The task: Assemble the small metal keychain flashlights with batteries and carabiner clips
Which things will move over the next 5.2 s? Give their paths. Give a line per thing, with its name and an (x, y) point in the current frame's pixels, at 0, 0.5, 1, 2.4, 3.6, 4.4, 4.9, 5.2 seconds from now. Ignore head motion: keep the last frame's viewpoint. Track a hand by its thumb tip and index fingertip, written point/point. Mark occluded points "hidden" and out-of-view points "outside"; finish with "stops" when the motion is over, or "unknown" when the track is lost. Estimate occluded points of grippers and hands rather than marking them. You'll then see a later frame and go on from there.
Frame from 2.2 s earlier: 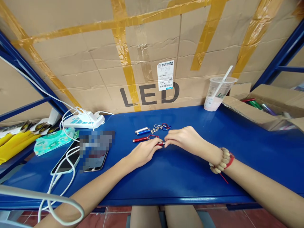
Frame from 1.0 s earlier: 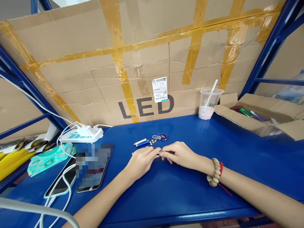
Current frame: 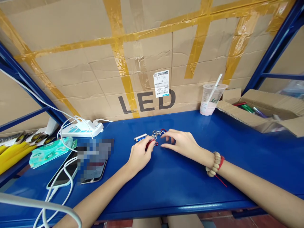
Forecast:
red metal keychain flashlight: (148, 144) (146, 144) (148, 147) (144, 138) (146, 141) stops
red carabiner clip: (163, 130) (164, 131) (163, 138) (156, 139) (156, 143) stops
left hand: (154, 141)/(155, 144) (151, 139)/(152, 148) (153, 142)/(151, 153) (147, 136)/(148, 143) (153, 140)/(148, 142) stops
right hand: (162, 145)/(162, 139) (164, 142)/(163, 133) (165, 140)/(165, 140) (162, 141)/(160, 140) (161, 145)/(159, 145) stops

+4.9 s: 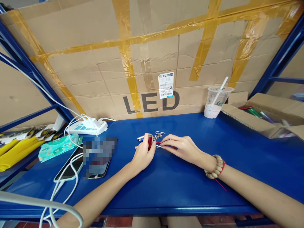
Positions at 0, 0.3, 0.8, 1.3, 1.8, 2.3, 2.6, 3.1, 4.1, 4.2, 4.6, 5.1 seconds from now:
right hand: (164, 147)/(161, 146) (164, 147)/(161, 147) (163, 149)/(162, 149) (163, 149)/(162, 149) (163, 149)/(162, 149) (163, 149)/(162, 148) (163, 148)/(162, 148) (164, 149)/(162, 149) (163, 147)/(159, 140) stops

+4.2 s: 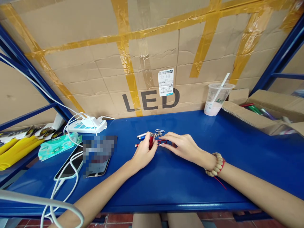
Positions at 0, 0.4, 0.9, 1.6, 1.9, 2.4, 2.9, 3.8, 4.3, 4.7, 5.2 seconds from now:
red metal keychain flashlight: (152, 142) (151, 142) (151, 143) (151, 143) (151, 142) (151, 145) (154, 146) (158, 148) (157, 145) (152, 143) (152, 146)
left hand: (157, 140)/(153, 143) (157, 141)/(153, 143) (157, 141)/(153, 143) (157, 142)/(153, 143) (157, 141)/(153, 143) (159, 141)/(155, 145) (160, 145)/(158, 150) (164, 148)/(161, 157) (161, 144)/(161, 154) (157, 142)/(159, 138) (154, 146)/(158, 141)
right hand: (163, 145)/(160, 138) (162, 145)/(159, 140) (162, 146)/(158, 139) (163, 147)/(157, 140) (163, 147)/(157, 140) (163, 149)/(158, 143) (163, 149)/(165, 151) (165, 143)/(162, 139) (165, 142)/(163, 138) (165, 141)/(160, 134) (164, 147)/(160, 146)

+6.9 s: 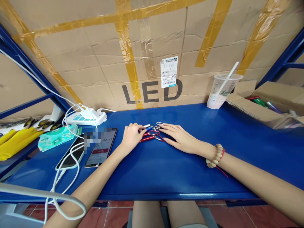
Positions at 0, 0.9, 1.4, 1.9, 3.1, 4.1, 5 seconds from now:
blue metal keychain flashlight: (146, 129) (146, 128) (148, 129) (146, 128) (152, 125) (154, 131) (154, 130)
left hand: (145, 129)/(146, 129) (148, 128)/(145, 127) (153, 131)/(152, 128) (147, 127)/(148, 128) (149, 126)/(152, 124) (156, 132)/(158, 130) (155, 130)/(160, 126)
right hand: (164, 139)/(157, 130) (165, 134)/(162, 127) (164, 138)/(158, 126) (163, 141)/(156, 129) (167, 135)/(163, 133) (167, 134)/(162, 134) (166, 135)/(164, 131)

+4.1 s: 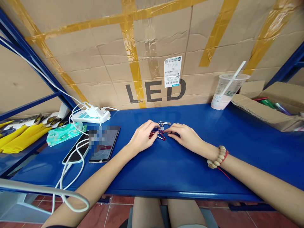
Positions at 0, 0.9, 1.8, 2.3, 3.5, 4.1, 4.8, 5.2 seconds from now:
left hand: (158, 131)/(160, 129) (157, 129)/(162, 125) (160, 130)/(158, 128) (162, 131)/(157, 130) (163, 133)/(158, 134) (162, 130)/(158, 132) (160, 130)/(158, 134) (159, 130)/(157, 135)

